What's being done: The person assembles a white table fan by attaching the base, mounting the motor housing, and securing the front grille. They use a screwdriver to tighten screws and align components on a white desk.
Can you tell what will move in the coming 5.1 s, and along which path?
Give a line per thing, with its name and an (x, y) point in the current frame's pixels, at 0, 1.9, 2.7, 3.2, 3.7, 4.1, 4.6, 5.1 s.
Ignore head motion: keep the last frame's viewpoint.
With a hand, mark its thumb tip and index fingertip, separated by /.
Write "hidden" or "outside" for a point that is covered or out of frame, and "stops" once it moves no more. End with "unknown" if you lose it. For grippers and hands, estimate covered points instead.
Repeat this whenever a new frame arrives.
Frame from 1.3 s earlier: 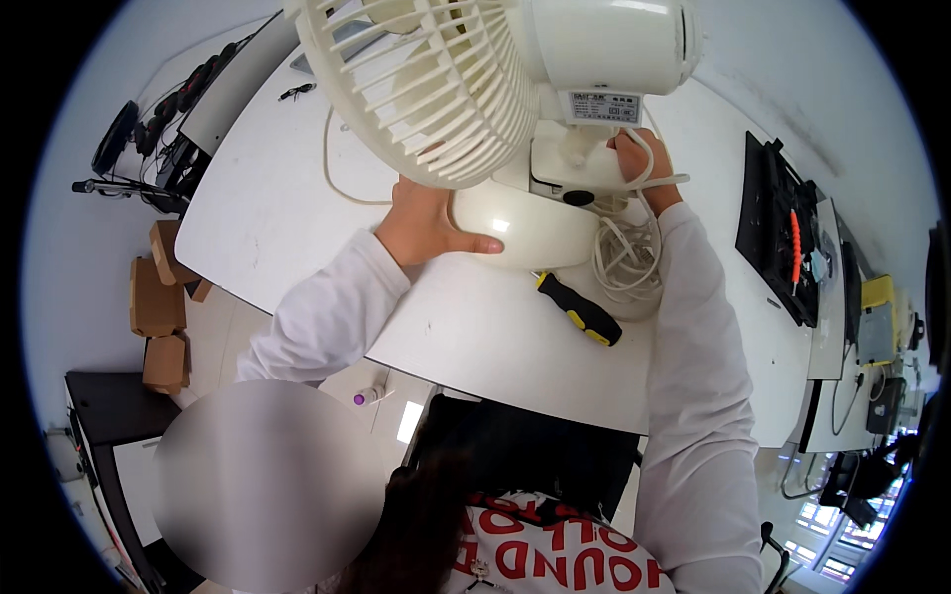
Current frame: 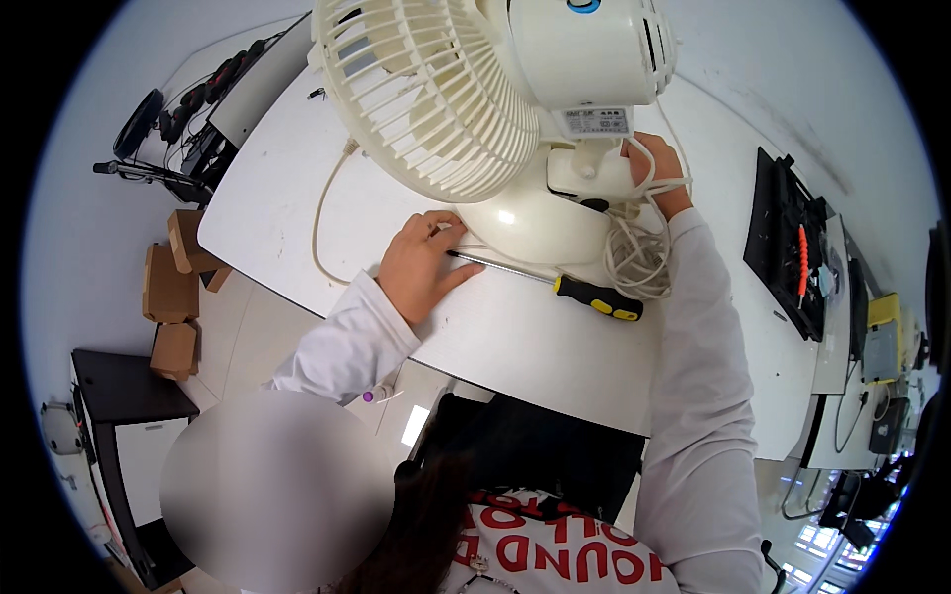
cream table fan with grille: (520, 126) (517, 125) (517, 122) (511, 124) (511, 125) (517, 127) (537, 133) (547, 135)
black and yellow screwdriver: (572, 288) (551, 288) (534, 295) (536, 301) (513, 341) stops
long cream power cord with plug: (327, 275) (380, 300) (381, 303) (386, 293) (518, 317) stops
left hand: (471, 272)/(463, 230) (517, 292)/(527, 265) (499, 292)/(517, 272) (508, 294)/(523, 283) (493, 246)/(490, 169) (503, 255)/(499, 164) (514, 253)/(503, 156) (520, 253)/(505, 155)

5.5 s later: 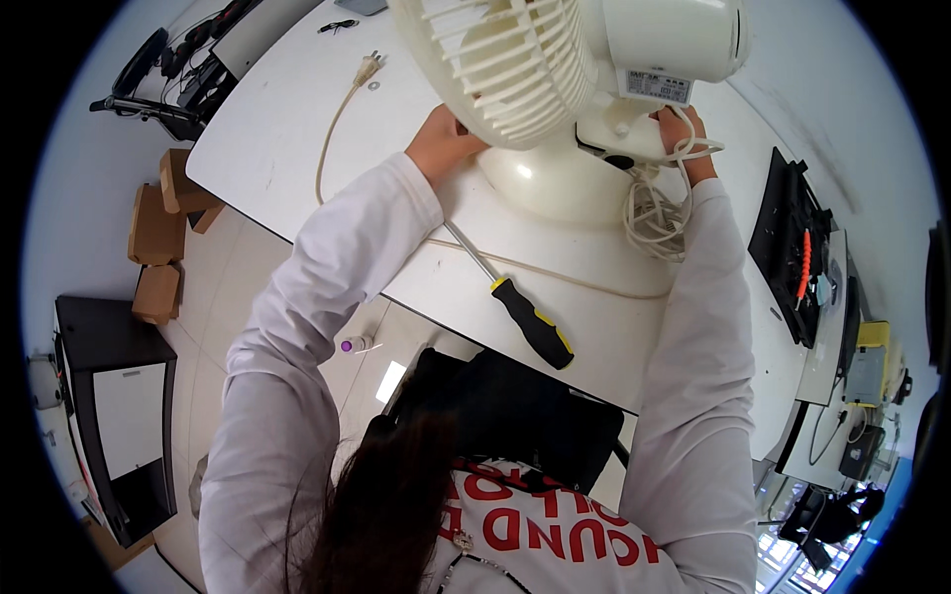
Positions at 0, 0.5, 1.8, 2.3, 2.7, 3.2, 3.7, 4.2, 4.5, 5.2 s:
cream table fan with grille: (572, 92) (574, 81) (621, 87) (548, 79) (527, 67) (554, 33) (542, 42) (551, 47) (525, 52) (534, 61)
long cream power cord with plug: (520, 266) (520, 266) (520, 266) (520, 266) (520, 266) (520, 266) (520, 266) (520, 266) (520, 266) (566, 285)
left hand: (502, 133)/(500, 90) (515, 183)/(518, 105) (560, 186)/(560, 99) (548, 192)/(538, 119) (451, 66)/(463, 49) (494, 40)/outside (439, 52)/outside (371, 48)/(370, 11) (441, 169)/(445, 95) (531, 213)/(562, 106)
right hand: (654, 107)/(649, 116) (655, 105)/(648, 115) (659, 108)/(654, 117) (653, 106)/(646, 118) (649, 105)/(643, 116) (672, 115)/(664, 97) (723, 145)/(729, 125) (836, 274)/(847, 206) (726, 213)/(742, 185) (689, 183)/(694, 196)

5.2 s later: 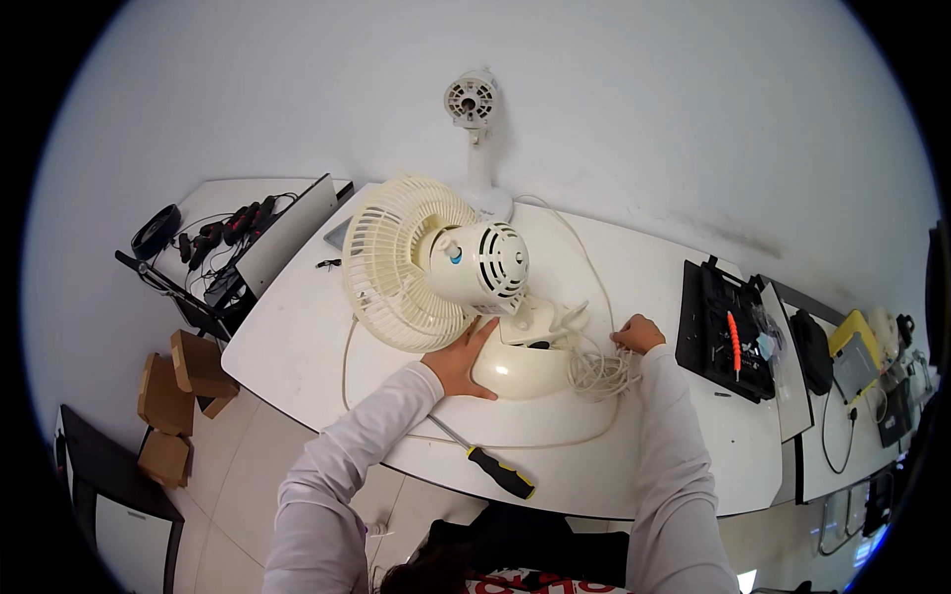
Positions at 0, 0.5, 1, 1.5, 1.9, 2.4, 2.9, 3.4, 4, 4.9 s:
cream table fan with grille: (468, 290) (457, 286) (534, 258) (587, 255) (586, 233) (583, 237) (593, 218) (604, 210) stops
long cream power cord with plug: (535, 445) (578, 417) (571, 404) (575, 388) (553, 431) (586, 403) stops
left hand: (490, 400)/(494, 318) (499, 392)/(489, 312) (572, 350)/(554, 292) (584, 321)/(563, 279) (567, 310)/(559, 275) (533, 297)/(532, 257) (479, 333)/(477, 290) (478, 342)/(478, 298) (466, 339)/(475, 297) (459, 340)/(468, 304)
right hand: (615, 333)/(624, 340) (674, 296)/(673, 295) (678, 205)/(636, 186) (529, 177)/(503, 162) (464, 308)/(445, 275) (601, 232)/(606, 179) (629, 212)/(620, 172) (650, 208)/(648, 168) (602, 322)/(621, 296) (731, 367)/(734, 360)

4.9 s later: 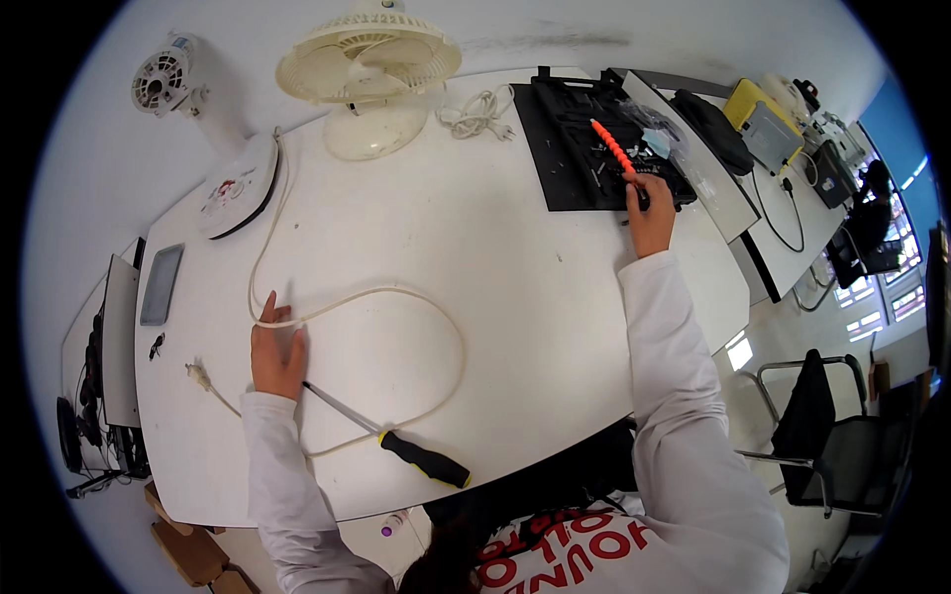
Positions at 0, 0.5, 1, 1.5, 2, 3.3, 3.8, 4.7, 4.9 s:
black and yellow screwdriver: (394, 443) (394, 443) (394, 443) (394, 443) (394, 443) (394, 443) (394, 443) (621, 289) (633, 285)
long cream power cord with plug: (462, 349) (462, 349) (462, 349) (462, 349) (462, 349) (462, 349) (388, 314) (395, 331) (393, 338)
left hand: (294, 337)/(275, 294) (292, 335)/(269, 291) (300, 338)/(269, 291) (307, 337)/(273, 290) (304, 336)/(273, 289) (295, 321)/(275, 284) (280, 304)/(271, 280) (229, 326)/(221, 307) (245, 348)/(245, 324)
right hand: (630, 186)/(630, 176) (580, 173)/(576, 161) (573, 166)/(570, 167) (564, 174)/(565, 174) (569, 170)/(570, 168) (521, 164)/(512, 148) (417, 410)/(385, 361) (624, 311)/(630, 286) (634, 305)/(640, 281)

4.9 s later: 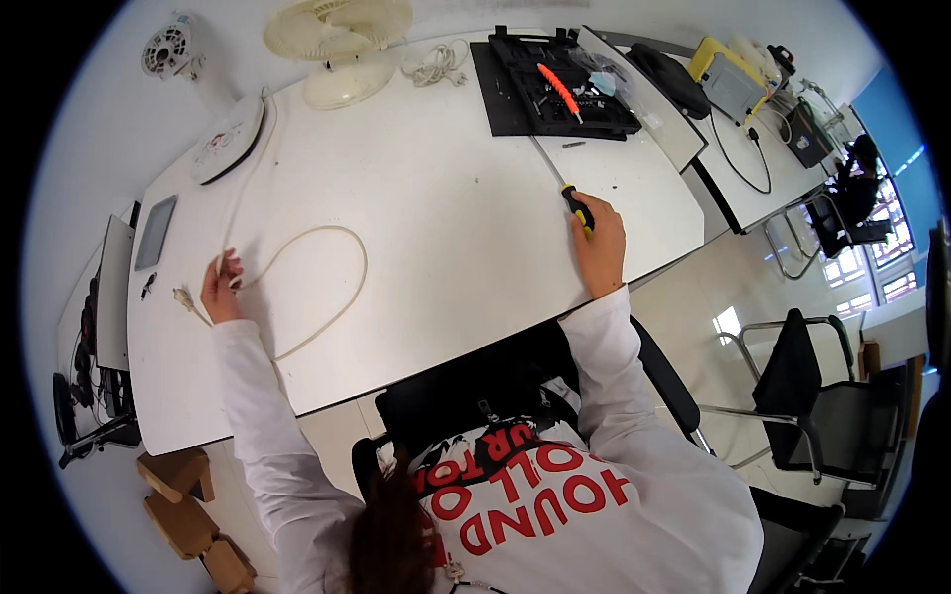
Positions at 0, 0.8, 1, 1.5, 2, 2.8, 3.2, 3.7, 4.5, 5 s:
white bladeless fan body with motor: (212, 98) (212, 98) (212, 98) (212, 98) (212, 98) (228, 94) (225, 109) (245, 125) (292, 126) (340, 129)
long cream power cord with plug: (345, 235) (269, 239) (275, 240) (245, 275) (254, 283) (249, 394) (263, 401) (272, 368) (353, 339) (389, 386)
left hand: (226, 274)/(227, 251) (314, 326)/(279, 292) (313, 325)/(281, 292) (298, 336)/(292, 306) (348, 301)/(336, 286) (367, 456)/(342, 451) (262, 418)/(253, 405) (206, 324)/(214, 319) (254, 216)/(234, 205) (302, 245)/(264, 222)
right hand: (576, 217)/(578, 195) (646, 228)/(630, 202) (648, 238)/(627, 220) (549, 242)/(529, 202) (443, 274)/(413, 249) (297, 159)/(288, 173) (350, 187)/(339, 189) (428, 251)/(406, 253) (503, 254)/(484, 247) (475, 242)/(460, 202)

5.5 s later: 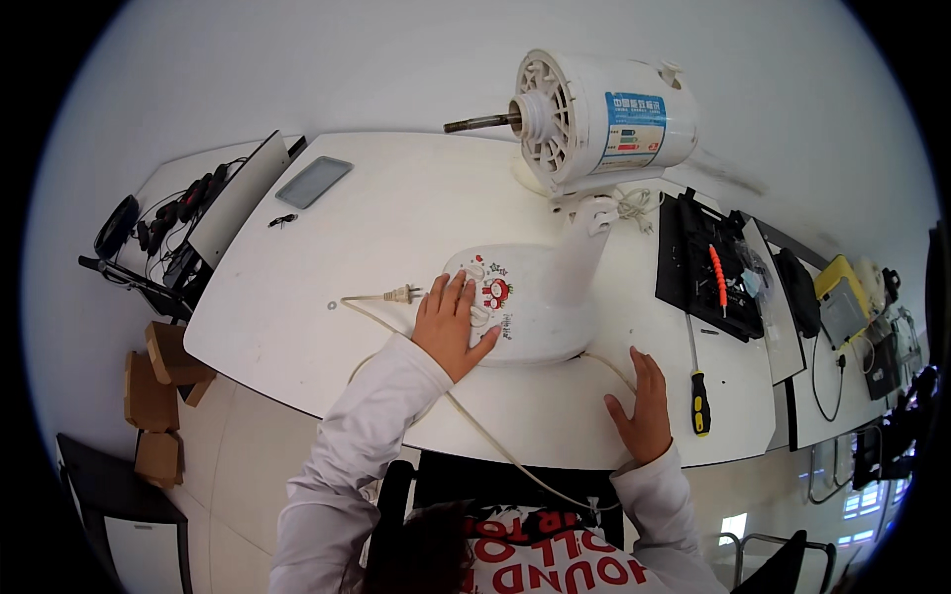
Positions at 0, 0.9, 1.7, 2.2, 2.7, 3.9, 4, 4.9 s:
black and yellow screwdriver: (697, 382) (697, 382) (698, 382) (702, 399) (640, 356) (613, 372) (617, 370) (635, 360)
left hand: (492, 332)/(468, 284) (500, 347)/(472, 305) (481, 328)/(466, 284) (572, 242)/(557, 197) (556, 231)/(552, 215) stops
right hand: (615, 396)/(634, 352) (562, 412)/(569, 363) (694, 413)/(714, 401) (708, 439)/(716, 416) (657, 402)/(665, 373) (597, 448)/(638, 448) (600, 447)/(630, 452) (646, 438)/(681, 422)

